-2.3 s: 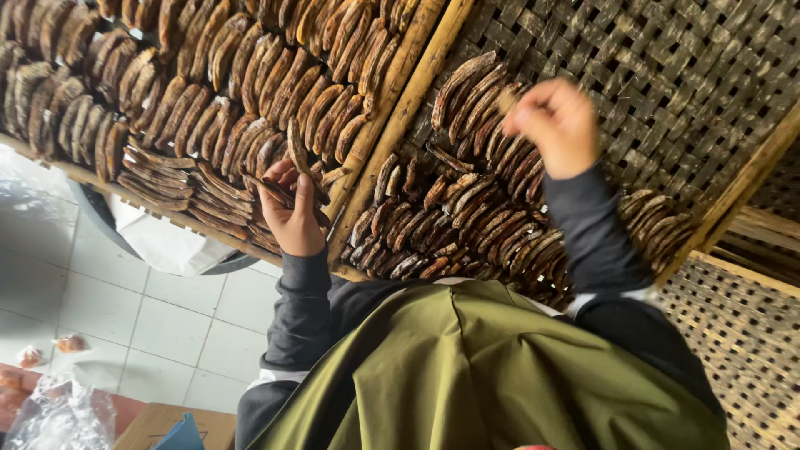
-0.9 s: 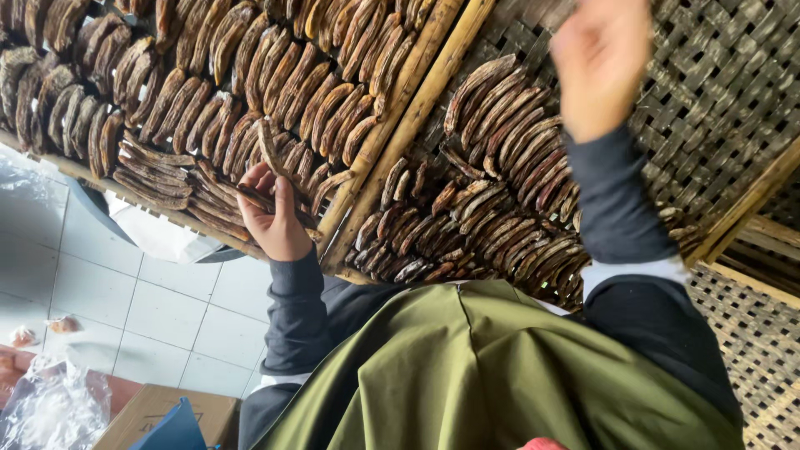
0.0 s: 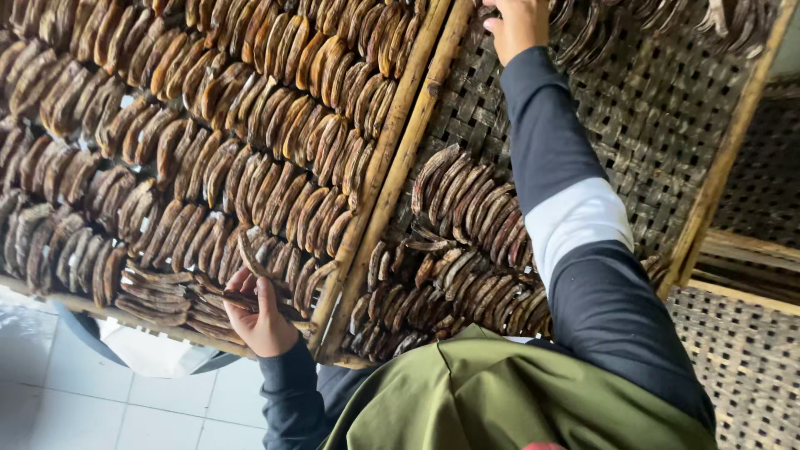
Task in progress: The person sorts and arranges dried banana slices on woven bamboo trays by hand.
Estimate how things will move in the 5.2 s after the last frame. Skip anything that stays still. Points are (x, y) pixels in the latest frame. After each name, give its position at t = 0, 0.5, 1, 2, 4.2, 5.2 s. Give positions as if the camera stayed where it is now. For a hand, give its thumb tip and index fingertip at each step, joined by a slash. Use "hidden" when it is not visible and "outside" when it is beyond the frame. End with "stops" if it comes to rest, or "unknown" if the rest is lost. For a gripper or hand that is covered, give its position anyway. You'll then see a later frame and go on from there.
handful of long dried banana slices: (256, 285) (226, 285) (184, 316) (163, 399) (148, 406) (300, 317)
pale curved dried banana slice: hidden hidden (450, 126) (417, 240) hidden (394, 210)
left hand: (261, 280)/(246, 271) (233, 281)/(219, 272) (199, 306)/(176, 297) (175, 386)/(149, 377) (149, 393)/(125, 394) (314, 316)/(298, 300)

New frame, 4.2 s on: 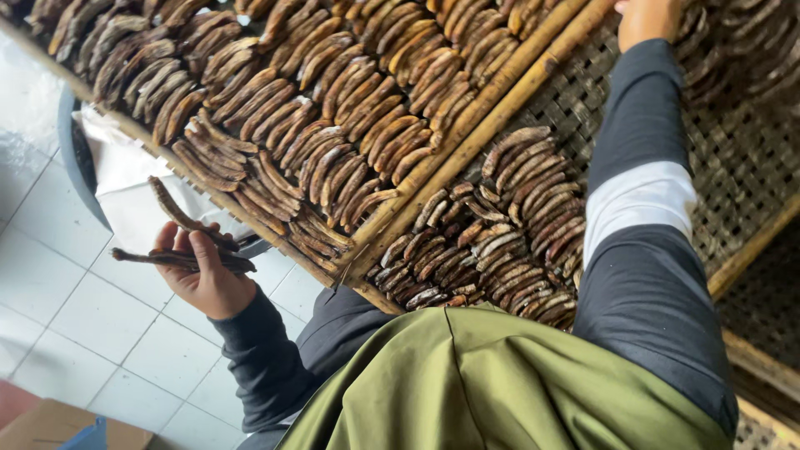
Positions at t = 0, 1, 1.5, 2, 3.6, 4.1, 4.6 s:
handful of long dried banana slices: (190, 246) (362, 221) (355, 219) (350, 217) (326, 209) (301, 209) (293, 212)
left hand: (197, 234)/(173, 226) (377, 224)/(367, 205) (370, 225)/(358, 205) (363, 220)/(352, 201) (341, 213)/(329, 195) (313, 206)/(296, 189) (303, 210)/(285, 193)

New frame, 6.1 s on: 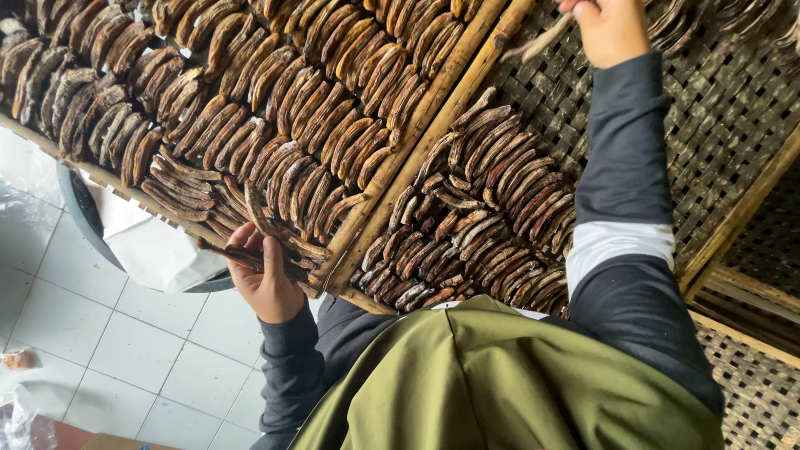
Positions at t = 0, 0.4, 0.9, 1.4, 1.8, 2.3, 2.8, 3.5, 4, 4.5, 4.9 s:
handful of long dried banana slices: (256, 244) (263, 239) (261, 243) (259, 245) (260, 246) (263, 245) (255, 251) (260, 250) (270, 256) (356, 245) (431, 261)
reddish dried banana slice: (540, 41) (541, 43) (530, 64) (511, 61) (507, 57) (513, 47) stops
thin dried banana slice: hidden (543, 63) (559, 93) (559, 77) (560, 63) (561, 45) (560, 69) (557, 50) (503, 78) (508, 72) (527, 61)
left hand: (269, 241)/(249, 226) (277, 239)/(256, 224) (274, 241)/(254, 226) (273, 244)/(254, 227) (276, 245)/(256, 229) (275, 243)/(257, 227) (268, 245)/(248, 230) (269, 247)/(248, 229) (286, 252)/(270, 234) (371, 255)/(362, 232) (437, 279)/(436, 258)
right hand: (575, 9)/(560, 9) (558, 6)/outside (537, 48)/(540, 44) (516, 67)/(521, 62) (506, 68)/(513, 63) (512, 71)/(508, 71) (570, 54)/(589, 26) (569, 60)/(574, 64) (505, 66)/(521, 56) (509, 63)/(521, 63) (479, 234)/(472, 215)

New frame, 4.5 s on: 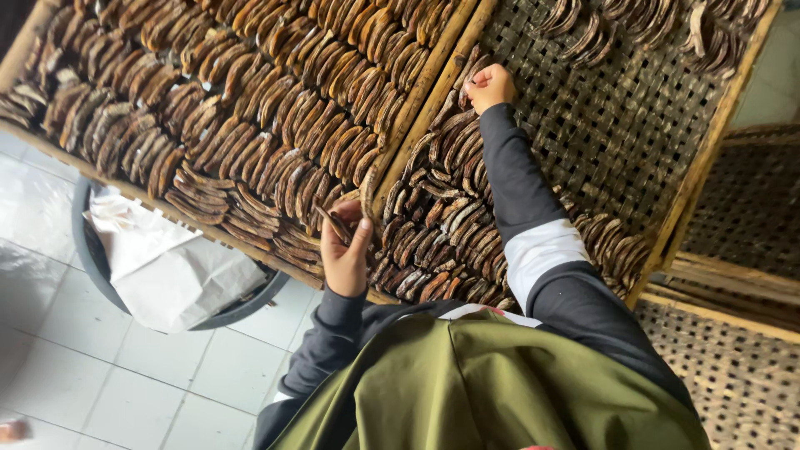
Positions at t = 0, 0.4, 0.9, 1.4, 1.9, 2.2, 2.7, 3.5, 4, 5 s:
handful of long dried banana slices: (352, 215) (421, 229) (529, 315) (607, 383) (604, 354) (627, 324) (646, 349) (660, 319) (690, 228) (659, 214)
thin dried banana slice: (468, 87) (479, 73) (479, 73) (479, 73) hidden hidden hidden hidden hidden hidden
left hand: (366, 222)/(357, 205) (425, 245)/(423, 228) (512, 329)/(516, 312) (578, 380)/(577, 360) (597, 358)/(588, 340) (626, 331)/(611, 321) (656, 362)/(636, 349) (663, 317)/(650, 311) (656, 235)/(639, 222) (656, 216)/(641, 218)
right hand: (467, 81)/(477, 80) (456, 202)/(449, 190) (563, 316)/(564, 305) (640, 380)/(637, 370) (637, 355)/(633, 346) (653, 303)/(647, 294) (669, 272)/(657, 267) (665, 208)/(662, 205) (709, 230)/(692, 216) (660, 201)/(655, 180)

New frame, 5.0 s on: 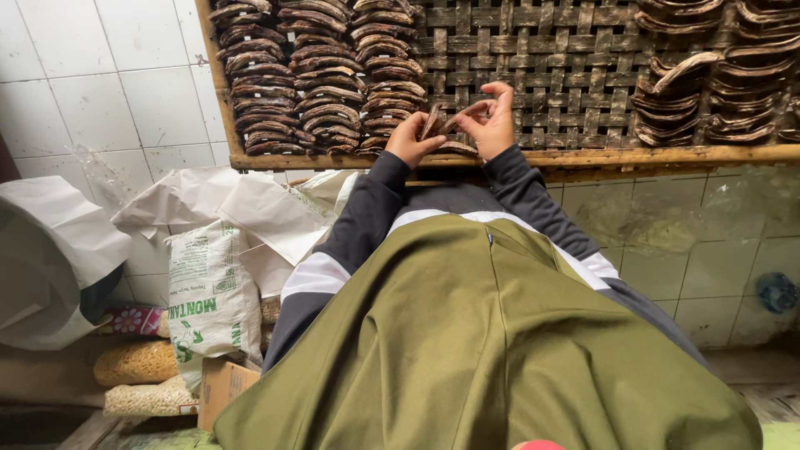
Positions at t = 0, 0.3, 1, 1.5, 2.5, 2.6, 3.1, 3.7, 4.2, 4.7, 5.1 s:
handful of long dried banana slices: (444, 121) (453, 132) (452, 130) (464, 130) (460, 138) stops
small bunch of dried banana slices: hidden hidden hidden hidden outside outside outside (387, 89) (435, 88) (338, 99) (363, 99)
left hand: (446, 135)/(438, 125) (442, 136)/(437, 126) (448, 106)/(447, 81) (449, 126)/(450, 112) (424, 141)/(426, 127) (428, 141)/(429, 128) (453, 122)/(444, 99) (400, 97)/(392, 80) (425, 101)/(423, 87) (346, 101)/(343, 92) (371, 100)/(365, 91)
right hand: (459, 115)/(478, 96) (467, 134)/(470, 126) (462, 112)/(473, 80) (483, 120)/(483, 115) outside outside (508, 28)/(507, 23) (461, 112)/(455, 97) (456, 101)/(461, 77) (481, 62)/(484, 59) (457, 99)/(453, 90)

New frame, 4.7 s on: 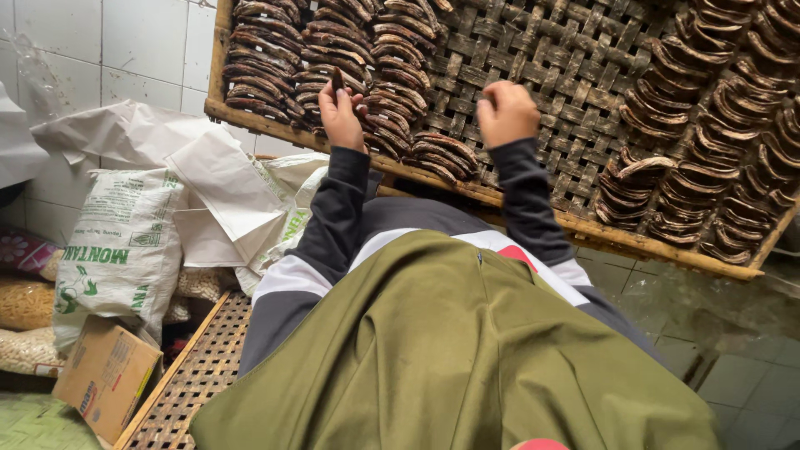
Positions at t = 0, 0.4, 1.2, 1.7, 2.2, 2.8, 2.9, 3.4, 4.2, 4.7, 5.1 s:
small bunch of dried banana slices: (338, 85) (362, 94) (455, 92) (455, 123) (456, 130) stops
small bunch of dark dried banana slices: hidden hidden hidden hidden hidden outside outside outside (451, 98) (451, 100) (460, 103)
left hand: (345, 91)/(344, 81) (369, 98)/(366, 88) (446, 108)/(441, 82) (437, 115)/(442, 102) (439, 117)/(448, 109) (441, 120)/(448, 109) (443, 123)/(450, 111) (441, 127)/(448, 109) (441, 99)/(439, 71) (430, 103)/(438, 86) (441, 101)/(454, 85)
right hand: (483, 100)/(486, 97) (451, 126)/(449, 116) (458, 119)/(460, 102) (472, 135)/(469, 124) (567, 32)/(577, 16) outside outside outside (463, 109)/(466, 96) (470, 93)/(470, 83) (468, 97)/(470, 91)

